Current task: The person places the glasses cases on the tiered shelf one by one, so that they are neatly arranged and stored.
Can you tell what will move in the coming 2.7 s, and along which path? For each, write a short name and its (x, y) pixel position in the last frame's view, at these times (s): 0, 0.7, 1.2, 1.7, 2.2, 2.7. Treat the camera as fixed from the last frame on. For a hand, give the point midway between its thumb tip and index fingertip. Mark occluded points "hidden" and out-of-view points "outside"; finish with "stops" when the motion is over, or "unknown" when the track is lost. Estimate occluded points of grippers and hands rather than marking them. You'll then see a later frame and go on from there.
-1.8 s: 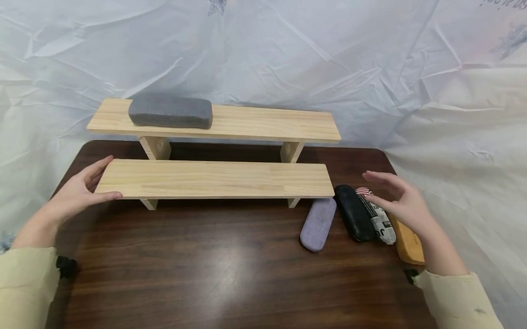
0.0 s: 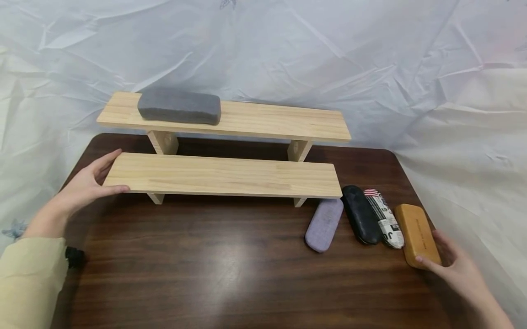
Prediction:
tan rectangular glasses case: (417, 235) (417, 235) (418, 234) (427, 226) (428, 202) (406, 164)
right hand: (433, 244) (427, 243) (432, 241) (444, 230) (443, 208) (423, 169)

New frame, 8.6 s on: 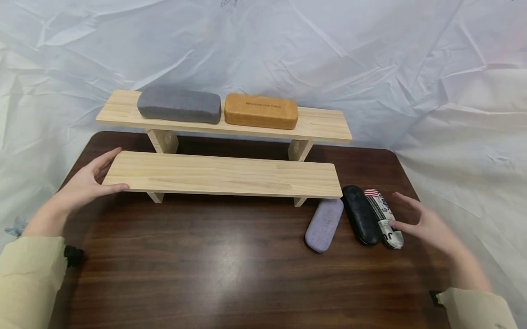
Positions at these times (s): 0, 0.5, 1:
right hand: (397, 208) (393, 223) (392, 227)

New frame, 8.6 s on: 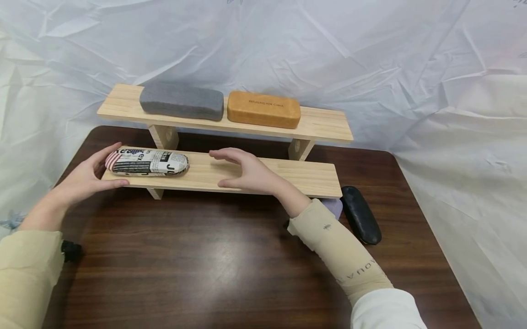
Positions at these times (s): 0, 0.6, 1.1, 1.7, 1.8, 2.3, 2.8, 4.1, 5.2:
black glasses case: (361, 215) (361, 215) (361, 215) (361, 215) (361, 215) (361, 215) (359, 213) (363, 209) (331, 185)
right hand: (213, 170) (266, 176) (312, 183) (351, 198) (356, 201) (366, 213) (367, 217) (374, 214) (342, 190)

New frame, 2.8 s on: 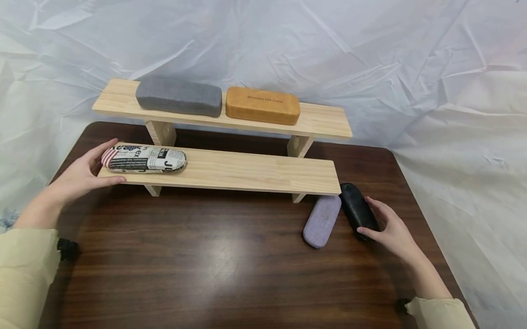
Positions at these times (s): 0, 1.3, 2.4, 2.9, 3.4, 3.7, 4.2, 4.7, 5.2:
black glasses case: (360, 211) (363, 207) (332, 183) (298, 175) (265, 171) (247, 169) (232, 168) (224, 166) (221, 165)
right hand: (366, 214) (372, 211) (341, 188) (307, 178) (273, 172) (255, 171) (240, 169) (234, 166) (231, 165)

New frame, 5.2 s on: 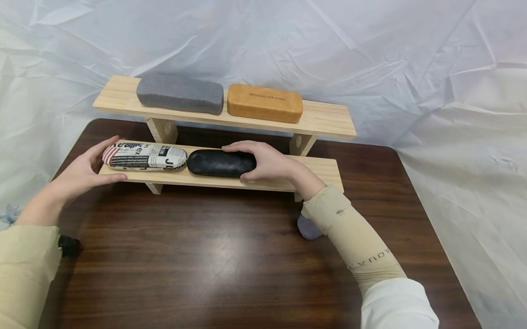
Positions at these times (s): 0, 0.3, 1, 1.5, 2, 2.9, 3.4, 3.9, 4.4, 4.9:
lavender glasses case: (309, 228) (309, 228) (309, 228) (309, 228) (309, 228) (309, 228) (309, 228) (325, 220) (325, 220) (328, 227)
right hand: (232, 164) (233, 164) (263, 162) (292, 169) (328, 179) (352, 201) (345, 212) (341, 214) (338, 217) (342, 224)

